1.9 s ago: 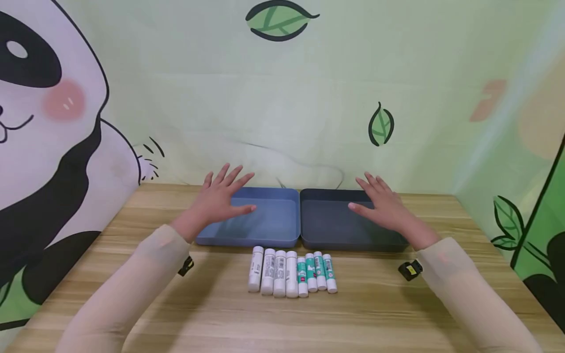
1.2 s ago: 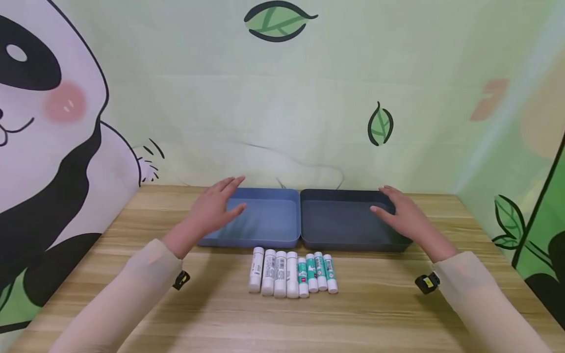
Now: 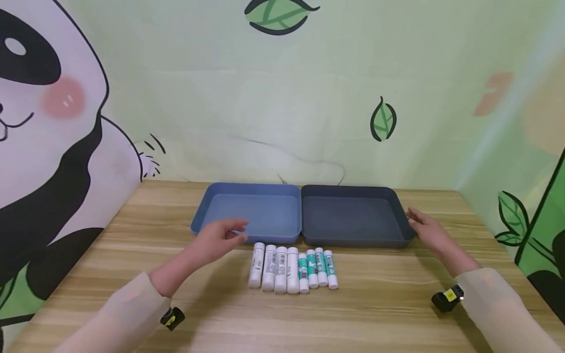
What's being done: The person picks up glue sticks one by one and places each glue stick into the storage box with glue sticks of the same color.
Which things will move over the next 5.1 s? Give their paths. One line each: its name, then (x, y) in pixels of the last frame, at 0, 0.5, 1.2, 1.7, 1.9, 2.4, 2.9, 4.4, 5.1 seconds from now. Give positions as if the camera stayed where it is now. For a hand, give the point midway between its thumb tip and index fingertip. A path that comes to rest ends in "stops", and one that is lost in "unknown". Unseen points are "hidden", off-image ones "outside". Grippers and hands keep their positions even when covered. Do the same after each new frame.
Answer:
white glue stick: (257, 265) (257, 265) (257, 265) (257, 265) (257, 265) (258, 264) (258, 264) (248, 244) (238, 194)
left hand: (248, 226) (242, 235) (248, 248) (254, 250) (257, 251) (258, 255) (259, 254) (250, 239) (241, 194)

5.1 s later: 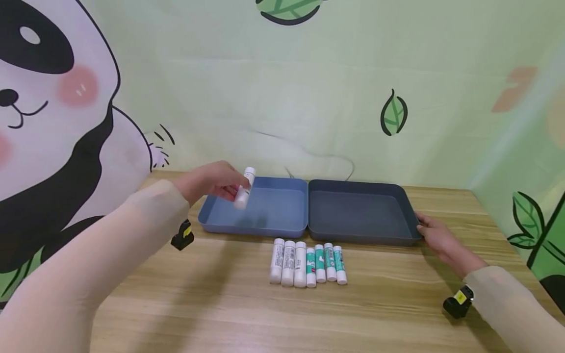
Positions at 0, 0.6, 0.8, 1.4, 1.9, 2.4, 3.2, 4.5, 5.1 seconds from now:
white glue stick: (245, 187) (241, 174) (239, 174) (237, 189) (236, 200) (235, 203) (235, 203) (219, 199) (219, 199)
left hand: (248, 187) (244, 174) (243, 174) (239, 190) (237, 197) (237, 198) (237, 189) (267, 204) (269, 235)

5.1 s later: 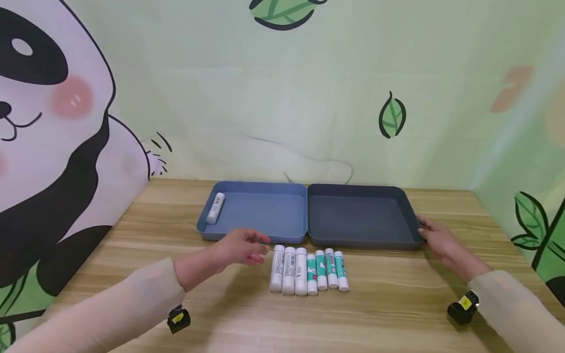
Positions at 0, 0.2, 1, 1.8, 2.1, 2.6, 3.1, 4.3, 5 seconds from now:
white glue stick: (277, 269) (277, 269) (277, 269) (278, 268) (278, 268) (272, 268) (259, 234) (247, 172) (239, 192)
left hand: (267, 241) (268, 245) (274, 257) (277, 258) (277, 256) (272, 258) (258, 224) (250, 170) (242, 192)

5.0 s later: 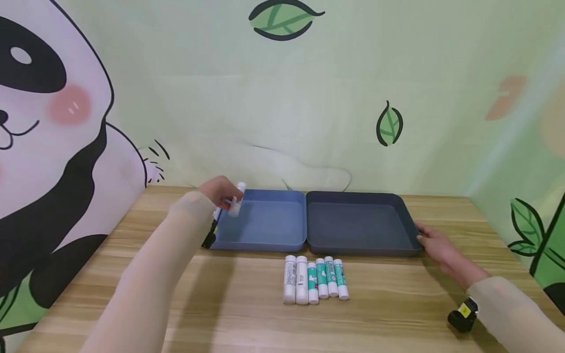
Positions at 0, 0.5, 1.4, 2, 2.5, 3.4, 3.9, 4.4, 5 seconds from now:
white glue stick: (237, 199) (238, 208) (235, 215) (226, 213) stops
left hand: (240, 198) (238, 205) (233, 210) (237, 193) (238, 176) (245, 173) (260, 186) (273, 216) (280, 248)

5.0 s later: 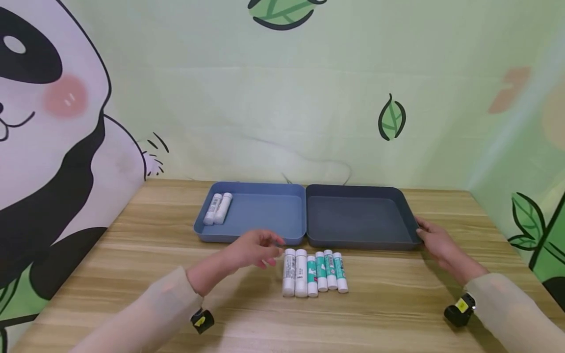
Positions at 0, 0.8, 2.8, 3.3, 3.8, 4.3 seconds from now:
white glue stick: (290, 273) (290, 273) (289, 271) (285, 272) (285, 265) (284, 231)
left hand: (279, 243) (282, 255) (285, 258) (283, 259) (283, 251) (283, 220)

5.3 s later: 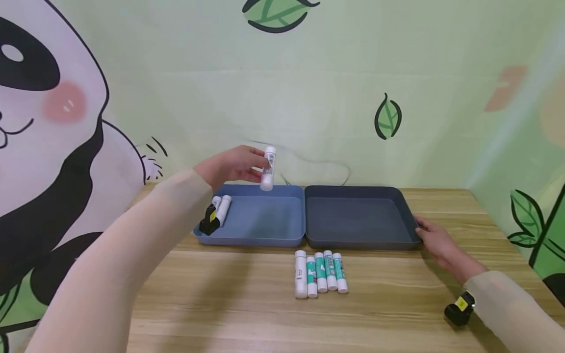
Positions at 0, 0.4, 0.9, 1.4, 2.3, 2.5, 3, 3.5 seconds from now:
white glue stick: (268, 168) (262, 164) (253, 170) (249, 185) (248, 210) (248, 212) (245, 212) (231, 211)
left hand: (269, 163) (263, 159) (254, 166) (252, 180) (248, 205) (248, 207) (248, 200) (242, 175)

